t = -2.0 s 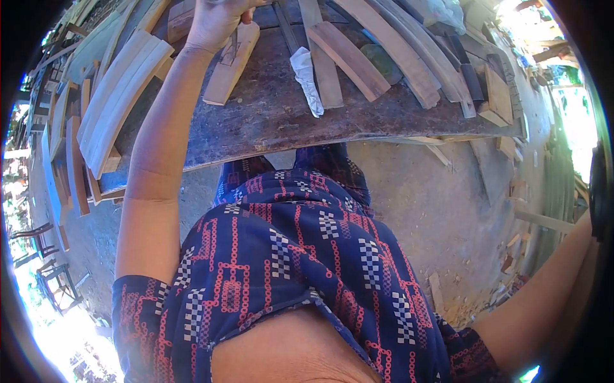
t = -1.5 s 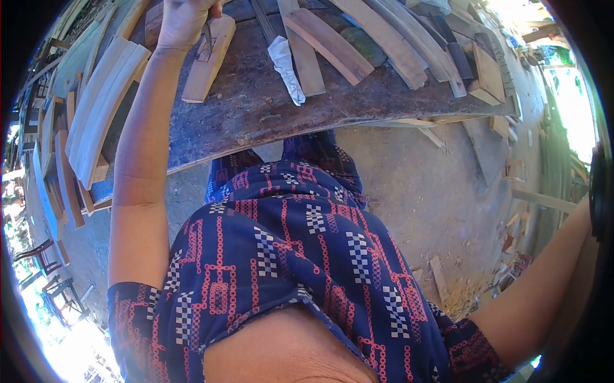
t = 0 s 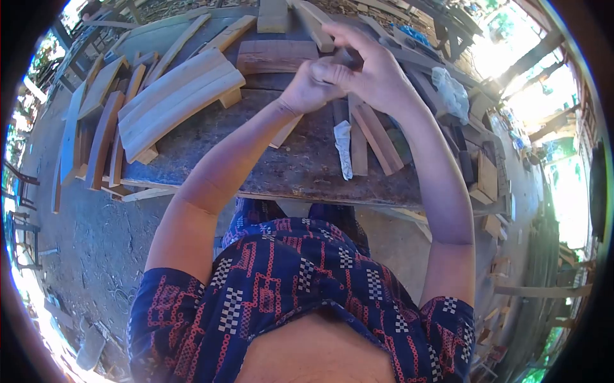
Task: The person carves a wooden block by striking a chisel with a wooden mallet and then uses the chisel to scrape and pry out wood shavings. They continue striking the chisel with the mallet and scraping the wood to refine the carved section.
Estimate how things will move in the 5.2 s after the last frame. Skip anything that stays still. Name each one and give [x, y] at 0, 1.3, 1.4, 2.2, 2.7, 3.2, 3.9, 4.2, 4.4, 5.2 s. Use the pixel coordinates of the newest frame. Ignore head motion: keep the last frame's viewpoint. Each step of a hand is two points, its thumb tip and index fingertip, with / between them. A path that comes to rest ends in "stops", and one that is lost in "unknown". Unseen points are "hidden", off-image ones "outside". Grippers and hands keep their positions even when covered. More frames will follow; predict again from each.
wooden-handled chisel: [340, 61] [332, 126] [341, 124] [346, 118] [329, 98] [323, 69] [338, 82] [343, 87] [341, 84] [331, 77]
small wooden block with carved mortise: [286, 131] [296, 107] [297, 116] [297, 136] [299, 138] [289, 146] stops
reddish wooden bar (mallet): [378, 139] [378, 139] [378, 139] [378, 139] [378, 139] [378, 139] [378, 139] [378, 139] [377, 135] [495, 51]
left hand: [350, 86]/[348, 75] [288, 135]/[281, 105] [279, 135]/[283, 109] [286, 115]/[302, 114] [288, 114]/[304, 114] [353, 103]/[348, 72] [354, 101]/[352, 83] [358, 109]/[358, 95] [358, 106]/[353, 97] [349, 100]/[339, 93]
right hand: [323, 68]/[330, 31] [375, 140]/[380, 136] [388, 133]/[392, 127] [382, 113]/[384, 105] [345, 86]/[347, 78] [320, 76]/[333, 65] [435, 281]/[449, 249] [389, 155]/[406, 129] [375, 158]/[394, 138] [465, 104]/[467, 90]

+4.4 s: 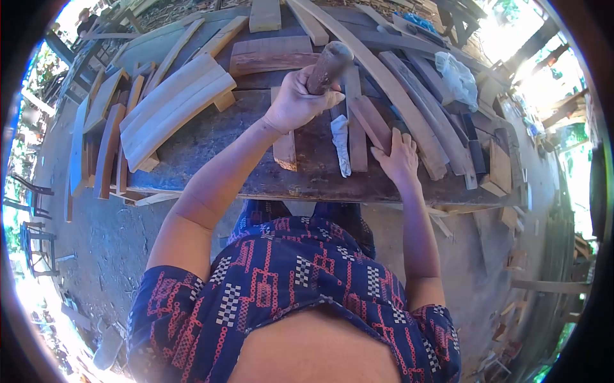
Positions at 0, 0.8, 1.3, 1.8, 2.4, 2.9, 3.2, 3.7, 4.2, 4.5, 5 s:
wooden-handled chisel: [320, 77] [309, 71] [314, 71] [321, 75] [318, 83] [325, 87] [303, 94] [296, 95] [320, 112] [300, 123] [283, 92]
small wooden block with carved mortise: [284, 146] [284, 146] [284, 146] [284, 146] [284, 146] [281, 117] [279, 120] [280, 119] [277, 119] stops
reddish wooden bar (mallet): [374, 127] [473, 7] [548, 71] [546, 104] [380, 127] [379, 134] stops
left hand: [341, 98]/[336, 89] [331, 92]/[320, 86] [331, 94]/[322, 85] [335, 98]/[326, 91] [323, 102]/[316, 94] [294, 126]/[280, 103] [296, 151]/[260, 114] [286, 150]/[260, 113] [283, 150]/[258, 113] [278, 151]/[261, 110] [277, 150]/[260, 111]
right hand: [375, 152]/[395, 130] [448, 80]/[453, 65] [480, 78]/[477, 73] [451, 82]/[442, 64] [377, 152]/[399, 141] [327, 88]/[338, 69] [318, 80]/[326, 68] [315, 82]/[320, 74] [354, 102]/[356, 96] [321, 122]/[324, 109] [300, 63]/[311, 60]

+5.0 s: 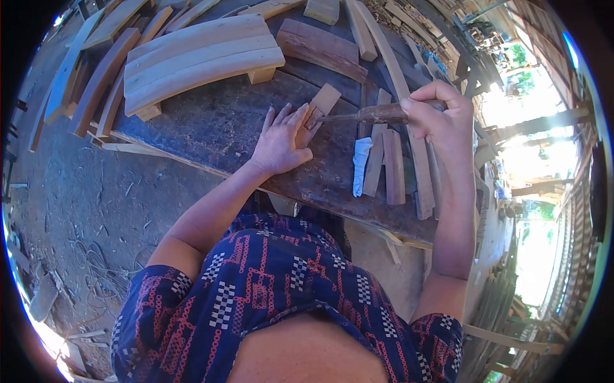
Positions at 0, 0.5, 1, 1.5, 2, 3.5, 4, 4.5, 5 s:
wooden-handled chisel: [372, 114] [369, 108] [364, 105] [348, 86] [361, 60] [387, 81] [392, 83] [390, 90] [390, 89]
small wooden block with carved mortise: [315, 117] [315, 116] [315, 116] [315, 115] [339, 155] stops
reddish wooden bar (mallet): [393, 167] [393, 167] [393, 167] [393, 167] [393, 167] [563, 160] [566, 186] [436, 85] [437, 105]
right hand: [406, 101]/[412, 102] [402, 95]/[407, 96] [392, 89]/[399, 89] [351, 52]/[367, 56] [359, 27]/[364, 39] [529, 158]/[537, 141] [536, 164]/[535, 147] [467, 139]/[480, 121] [434, 158]/[445, 138]

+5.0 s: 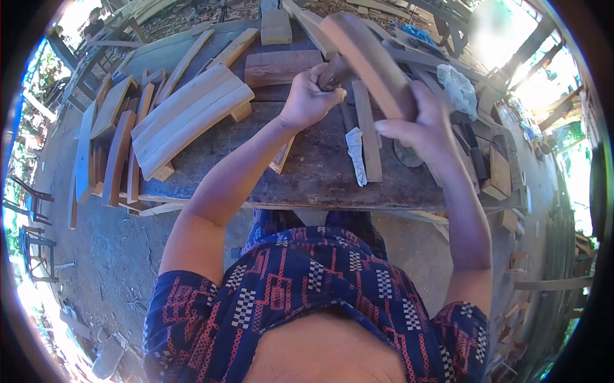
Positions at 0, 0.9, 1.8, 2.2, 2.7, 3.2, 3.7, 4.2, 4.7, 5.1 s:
wooden-handled chisel: [331, 77] [287, 70] [266, 85] [278, 64] [295, 60] [301, 63] [306, 61] [322, 56] [324, 53] [326, 62]
reddish wooden bar (mallet): [370, 67] [392, 132] [395, 135] [394, 135] [395, 135] [395, 135] [395, 135] [498, 15] outside outside
left hand: [344, 93]/[341, 81] [307, 73]/[304, 68] [264, 65]/[261, 68] [300, 57]/[289, 46] [301, 42]/[308, 49] [314, 47]/[313, 56] [324, 51]/[317, 59] [341, 57]/[332, 57] [341, 59]/[332, 58] [343, 61]/[336, 60]
right hand: [384, 115]/[394, 92] [384, 156]/[392, 155] [383, 166]/[392, 156] [382, 164]/[392, 157] [383, 164]/[393, 155] [383, 165]/[392, 156] [382, 164]/[392, 155] [468, 21]/[466, 12] outside outside

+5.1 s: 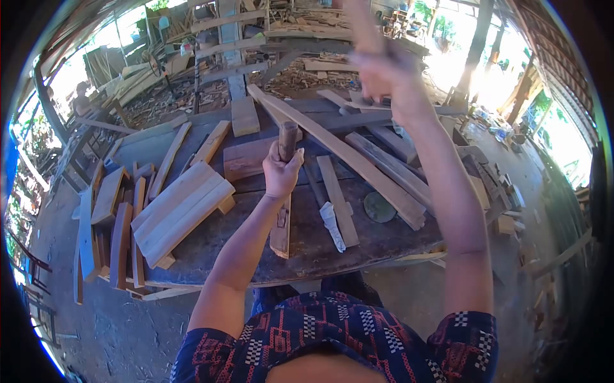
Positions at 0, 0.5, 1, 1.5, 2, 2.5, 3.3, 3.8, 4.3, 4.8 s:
wooden-handled chisel: [287, 155] [286, 155] [321, 174] [313, 181] [285, 175] [314, 200] [321, 210] [320, 214] [341, 214] [337, 217]
small wooden block with carved mortise: [280, 224] [280, 224] [280, 224] [280, 224] [278, 212] [273, 210] [263, 218] [257, 220] [270, 211] [277, 210]
reddish wooden bar (mallet): [366, 36] [359, 148] [361, 204] stops
left hand: [300, 151]/[295, 151] [301, 156]/[295, 154] [330, 185]/[322, 179] [304, 208]/[295, 183] [278, 240]/[263, 215] [274, 236]/[262, 212] [264, 239]/[254, 220] [265, 240]/[251, 220] [272, 232]/[268, 213] [274, 232]/[273, 212]
right hand: [353, 69]/[355, 64] [363, 187]/[375, 173] [366, 196]/[374, 174] [309, 179]/[315, 165] [279, 154]/[288, 145] [335, 189]/[340, 189] [348, 228]/[341, 210] [339, 241]/[338, 228] [353, 239]/[352, 228] [351, 243]/[352, 230]

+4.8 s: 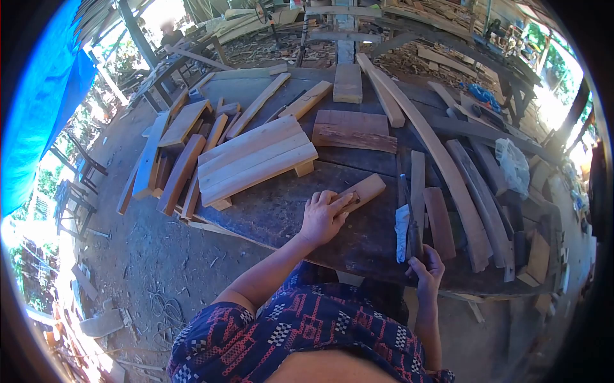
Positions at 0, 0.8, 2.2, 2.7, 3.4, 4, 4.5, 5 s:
small wooden block with carved mortise: [355, 196] [358, 197] [366, 200] [364, 208] [357, 210] [361, 199] [373, 201] [371, 199]
left hand: [343, 215]/[350, 196] [345, 217]/[351, 192] [343, 216]/[355, 196] [343, 206]/[357, 198] [366, 232]/[346, 185] [349, 221]/[346, 191] [355, 220]/[363, 195] [354, 219]/[357, 193]

